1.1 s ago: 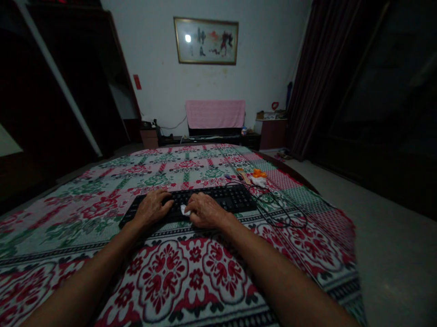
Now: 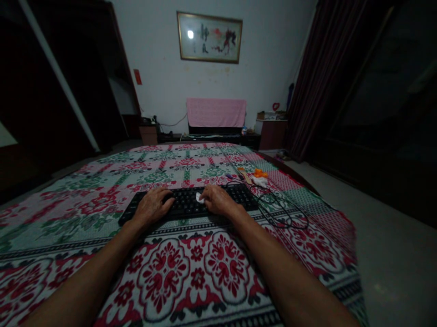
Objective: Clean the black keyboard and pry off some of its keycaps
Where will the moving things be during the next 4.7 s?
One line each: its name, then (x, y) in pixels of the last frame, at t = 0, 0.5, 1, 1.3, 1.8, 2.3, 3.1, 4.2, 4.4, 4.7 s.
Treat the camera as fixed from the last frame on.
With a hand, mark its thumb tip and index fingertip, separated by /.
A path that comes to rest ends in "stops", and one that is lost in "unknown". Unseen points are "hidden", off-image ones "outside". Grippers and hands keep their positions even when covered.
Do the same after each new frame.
white cleaning wipe: (199, 197) (188, 194) (198, 189) (188, 190) (211, 188) (192, 187) (223, 185) (223, 184) (224, 187) (225, 190)
right hand: (207, 200)/(200, 199) (196, 198)/(189, 199) (206, 191)/(199, 191) (196, 192)/(189, 193) (220, 190)/(213, 190) (198, 190)/(192, 191) (227, 184)/(222, 184) (228, 188)/(224, 185) (231, 191)/(224, 189) (233, 197)/(225, 193)

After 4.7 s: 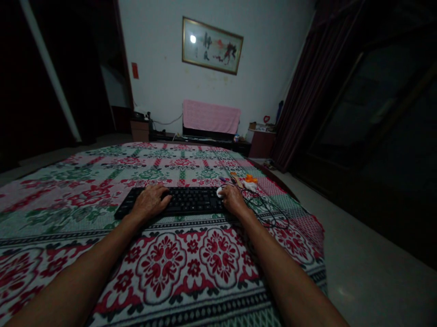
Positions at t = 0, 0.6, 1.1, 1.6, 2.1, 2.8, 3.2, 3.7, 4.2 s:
white cleaning wipe: (220, 192) (209, 188) (208, 187) (204, 192) (200, 190) (192, 192) (194, 197) (190, 200) (184, 204)
right hand: (226, 198)/(219, 195) (215, 191)/(209, 190) (214, 191)/(207, 190) (212, 198)/(204, 197) (206, 194)/(199, 193) (200, 196)/(192, 195) (201, 201)/(194, 200) (197, 204)/(189, 204) (192, 207)/(184, 208)

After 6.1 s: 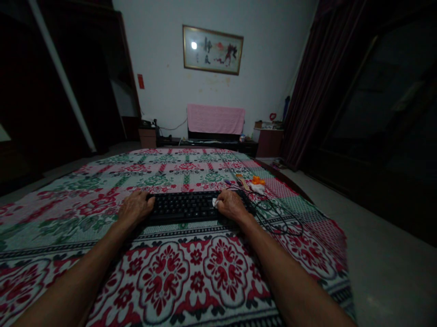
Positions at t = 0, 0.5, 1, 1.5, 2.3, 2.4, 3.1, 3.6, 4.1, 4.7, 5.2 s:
white cleaning wipe: (216, 203) (231, 194) (224, 192) (204, 191) (203, 195) (204, 198) (208, 208) (211, 182) (209, 188) (212, 200) (209, 200)
black keyboard: (188, 207) (188, 207) (182, 205) stops
left hand: (153, 197)/(149, 196) (153, 197)/(149, 196) (144, 195)/(143, 193) (175, 200)/(176, 195) stops
right hand: (221, 201)/(217, 202) (236, 195)/(231, 194) (229, 193)/(224, 193) (209, 193)/(205, 193) (210, 199)/(204, 200) (209, 203)/(205, 204) (214, 209)/(207, 212) (217, 187)/(211, 183) (213, 191)/(212, 195) (219, 201)/(214, 205) (216, 203)/(211, 207)

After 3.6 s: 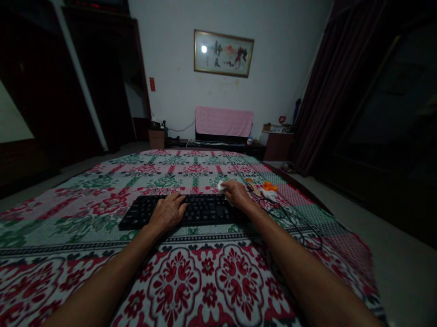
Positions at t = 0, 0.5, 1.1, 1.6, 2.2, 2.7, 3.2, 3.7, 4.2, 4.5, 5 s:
white cleaning wipe: (221, 186) (219, 192) (223, 205) (220, 205) (217, 205) (217, 210) (221, 213) (215, 215) (218, 215) (228, 213) (228, 203)
right hand: (228, 191)/(221, 188) (224, 195)/(222, 200) (230, 207)/(225, 211) (227, 208)/(222, 212) (223, 208)/(219, 212) (226, 213)/(219, 217) (230, 217)/(226, 220) (225, 219)/(220, 223) (228, 217)/(223, 221) (234, 212)/(234, 217) (234, 207)/(230, 210)

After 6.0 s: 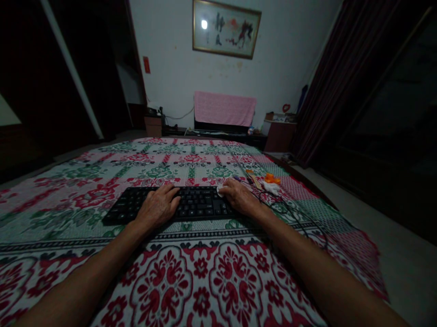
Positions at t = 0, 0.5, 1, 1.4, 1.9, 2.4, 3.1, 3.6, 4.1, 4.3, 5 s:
white cleaning wipe: (220, 191) (227, 189) (216, 188) (230, 186) (229, 186) (228, 187) (229, 190) (239, 191) (229, 184) (223, 187) (222, 189)
left hand: (178, 197)/(180, 189) (178, 197)/(180, 190) (178, 197)/(180, 189) (178, 197)/(180, 190) (178, 197)/(179, 189) (178, 197)/(179, 190) (179, 197)/(180, 190) (185, 218)/(186, 196) (180, 211)/(186, 193) (183, 211)/(185, 195) (184, 211)/(185, 195)
right hand: (227, 192)/(221, 195) (231, 188)/(226, 191) (224, 190)/(217, 193) (234, 185)/(229, 186) (233, 186)/(227, 188) (233, 188)/(229, 190) (237, 194)/(231, 198) (245, 191)/(240, 192) (233, 184)/(230, 186) (227, 188)/(225, 191) (230, 195)/(225, 199)

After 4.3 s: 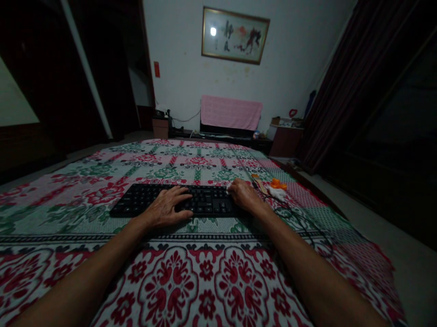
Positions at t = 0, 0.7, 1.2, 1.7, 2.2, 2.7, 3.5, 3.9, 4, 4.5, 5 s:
white cleaning wipe: (229, 191) (228, 192) (226, 196) (226, 203) (214, 197) (214, 198) (218, 202) (214, 208) (215, 211) (213, 207) (228, 207)
right hand: (234, 191)/(230, 194) (236, 199)/(231, 203) (234, 199)/(226, 201) (232, 202)/(226, 204) (220, 201)/(216, 204) (223, 203)/(215, 205) (224, 207)/(217, 208) (220, 213)/(215, 214) (221, 212)/(217, 215) (218, 212)/(215, 212) (232, 210)/(229, 211)

